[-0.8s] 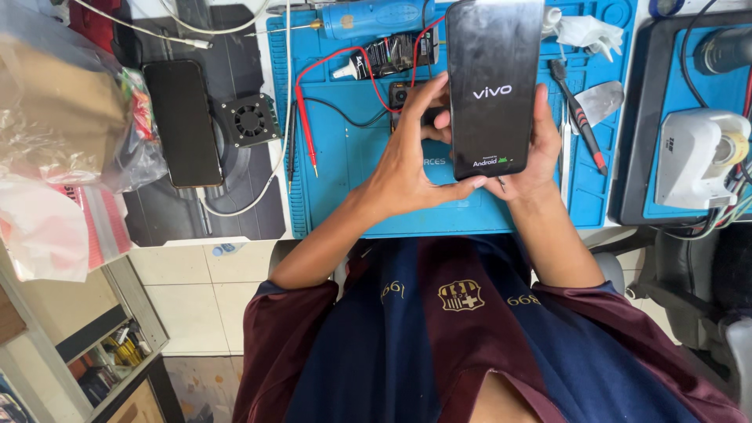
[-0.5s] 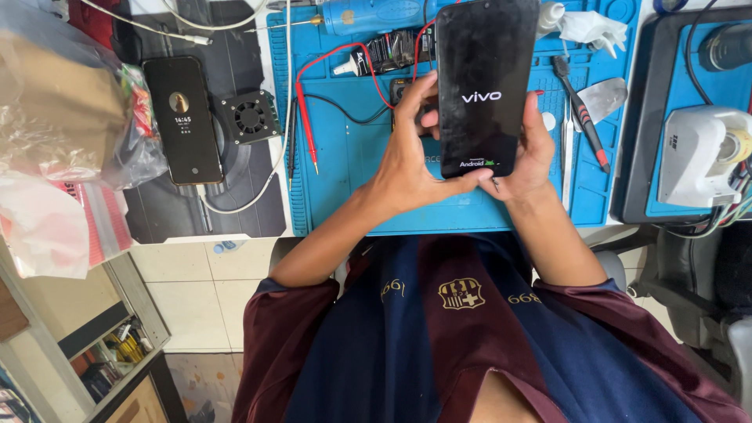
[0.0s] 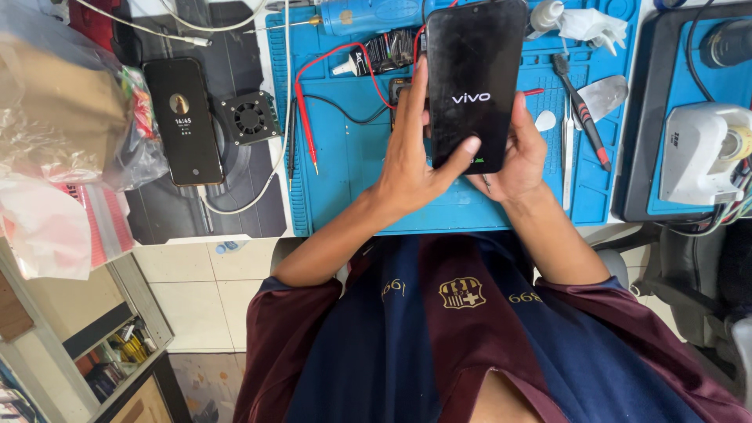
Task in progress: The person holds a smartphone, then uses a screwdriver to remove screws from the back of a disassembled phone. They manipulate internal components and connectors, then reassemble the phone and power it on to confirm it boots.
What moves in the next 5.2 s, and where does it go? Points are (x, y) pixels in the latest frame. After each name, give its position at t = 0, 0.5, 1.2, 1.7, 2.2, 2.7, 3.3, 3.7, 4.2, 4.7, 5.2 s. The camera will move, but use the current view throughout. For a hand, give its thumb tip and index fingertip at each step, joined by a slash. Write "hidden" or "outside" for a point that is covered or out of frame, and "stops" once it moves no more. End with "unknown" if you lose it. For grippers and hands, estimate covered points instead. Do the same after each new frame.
black Vivo smartphone: (472, 90) (473, 95) (446, 120) (433, 133) (426, 135) (419, 148) (448, 112) (428, 128) (427, 145) (460, 108) (459, 111)
left hand: (472, 143)/(416, 64) (414, 115)/(413, 111) (431, 109)/(388, 66) (425, 112)/(374, 91) (432, 115)/(375, 83) (387, 82)/(368, 94) (504, 182)/(418, 54) (471, 137)/(405, 63) (386, 85)/(375, 77) (465, 173)/(417, 43) (466, 161)/(399, 41)
right hand: (523, 94)/(456, 87) (530, 93)/(452, 101) (502, 111)/(433, 110) (480, 120)/(414, 129) (466, 124)/(415, 144) (456, 135)/(411, 161) (481, 108)/(438, 115) (469, 118)/(433, 136) (473, 127)/(410, 146) (519, 99)/(445, 89) (515, 95)/(441, 86)

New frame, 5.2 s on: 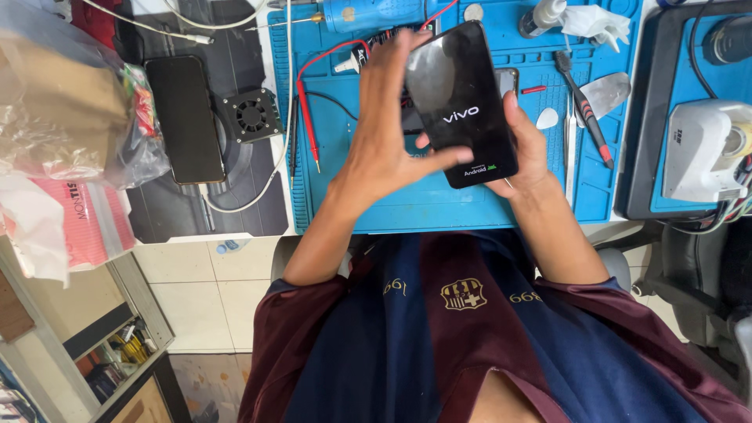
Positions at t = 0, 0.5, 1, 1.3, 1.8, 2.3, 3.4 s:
black Vivo smartphone: (461, 108) (468, 106) (511, 89) stops
left hand: (468, 158)/(401, 38) (390, 87)/(368, 37) (496, 192)/(447, 67) stops
right hand: (517, 92)/(443, 84) (530, 89)/(448, 85) (573, 85)/(489, 67) (574, 86)/(491, 67) (572, 85)/(487, 68) (572, 86)/(487, 67) (570, 82)/(481, 72)

